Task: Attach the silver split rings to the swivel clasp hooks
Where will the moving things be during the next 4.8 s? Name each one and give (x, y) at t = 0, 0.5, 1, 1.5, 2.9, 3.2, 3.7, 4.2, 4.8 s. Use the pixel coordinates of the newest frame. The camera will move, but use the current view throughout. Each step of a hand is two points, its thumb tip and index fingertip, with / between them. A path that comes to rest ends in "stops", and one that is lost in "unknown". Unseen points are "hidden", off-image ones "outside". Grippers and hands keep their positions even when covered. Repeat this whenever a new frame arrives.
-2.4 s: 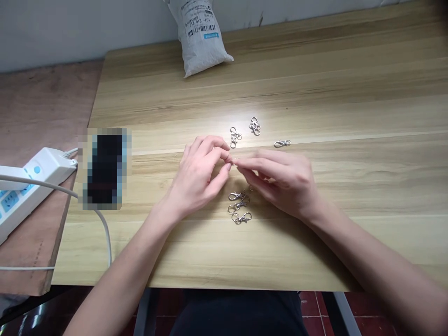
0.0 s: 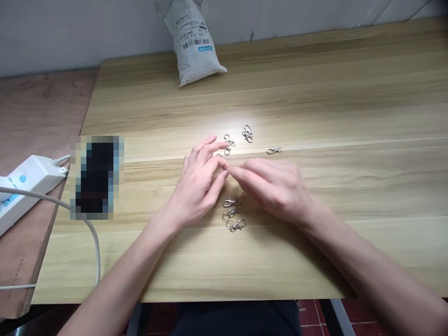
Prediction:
silver swivel clasp with split ring: (229, 169) (241, 162) (233, 168) (253, 145) stops
silver swivel clasp with split ring: (232, 203) (232, 203) (232, 203) (232, 203) (231, 179) (234, 180) (234, 180) (231, 175) (239, 179)
left hand: (225, 174)/(230, 172) (226, 173)/(230, 158) (224, 169)/(227, 170) (222, 179)/(223, 171) (237, 185)/(230, 185) (232, 185)/(236, 180) (228, 180)/(235, 179) (221, 173)/(225, 173) (228, 174)/(237, 175)
right hand: (243, 176)/(233, 178) (248, 169)/(240, 170) (239, 175)/(237, 175) (257, 153)/(248, 143) (236, 189)/(232, 191) (238, 182)/(238, 192) (240, 182)/(240, 196) (237, 182)/(244, 191) (231, 185)/(241, 196)

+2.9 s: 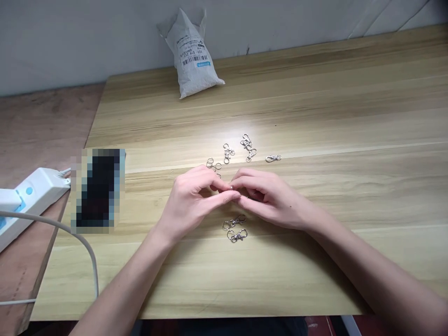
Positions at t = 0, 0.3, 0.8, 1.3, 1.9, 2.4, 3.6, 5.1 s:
left hand: (237, 195)/(230, 196) (232, 196)/(236, 191) (228, 191)/(235, 189) (221, 183)/(225, 183) (228, 185)/(237, 186) (227, 185)/(236, 186) (223, 185)/(227, 184) (223, 183)/(227, 183)
right hand: (236, 199)/(232, 201) (238, 193)/(239, 202) (240, 193)/(241, 206) (237, 192)/(245, 201) (231, 196)/(241, 207) (238, 198)/(243, 208) (241, 191)/(237, 193) (242, 188)/(230, 186)

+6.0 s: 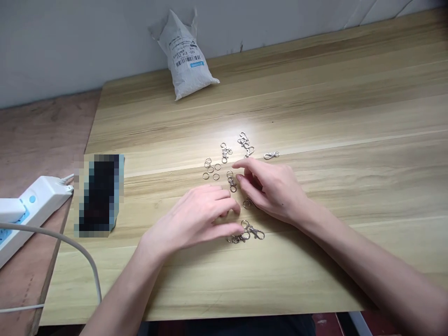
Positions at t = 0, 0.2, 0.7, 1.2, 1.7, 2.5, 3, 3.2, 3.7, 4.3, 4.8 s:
silver swivel clasp with split ring: (239, 238) (238, 235) (232, 193) (231, 188) (231, 187) (228, 189) (229, 193) (231, 199) (232, 192) (234, 192) (235, 195)
left hand: (243, 234)/(233, 220) (231, 236)/(229, 229) (226, 200)/(222, 202) (228, 194)/(221, 194) (227, 192)/(231, 189) (223, 190)/(223, 193) (224, 190)/(225, 193) (226, 193)/(228, 197) (225, 190)/(225, 191) (226, 194)/(229, 195) (226, 195)/(228, 196)
right hand: (241, 177)/(235, 169) (241, 177)/(234, 169) (240, 186)/(232, 177) (238, 194)/(225, 188) (239, 195)/(238, 201) (235, 192)/(237, 195) (236, 196)/(242, 203) (236, 197)/(247, 205) (238, 195)/(231, 192) (238, 201)/(231, 198) (233, 203)/(243, 212)

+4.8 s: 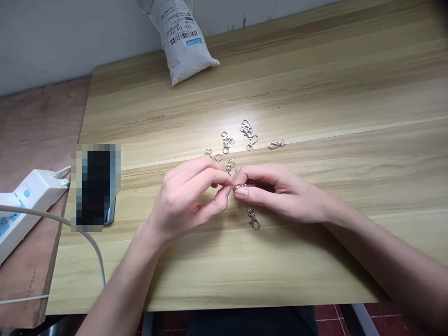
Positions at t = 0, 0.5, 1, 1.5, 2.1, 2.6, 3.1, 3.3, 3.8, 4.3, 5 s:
right hand: (236, 195)/(246, 204) (238, 189)/(247, 203) (234, 197)/(248, 203) (238, 184)/(247, 202) (240, 182)/(254, 203) (235, 194)/(254, 208) (239, 190)/(251, 202) (241, 184)/(242, 192) (239, 186)/(235, 188) (238, 186)/(251, 203) (233, 199)/(240, 205)

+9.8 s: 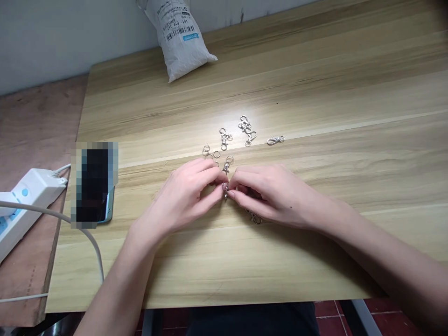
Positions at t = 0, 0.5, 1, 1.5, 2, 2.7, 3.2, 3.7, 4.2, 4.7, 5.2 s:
right hand: (236, 193)/(239, 200) (236, 197)/(238, 200) (236, 197)/(239, 200) (235, 196)/(237, 199) (236, 194)/(239, 199) (236, 196)/(238, 199) (236, 198)/(237, 200) (235, 196)/(238, 199) (234, 187)/(230, 187) (241, 185)/(240, 186) (240, 182)/(242, 187)

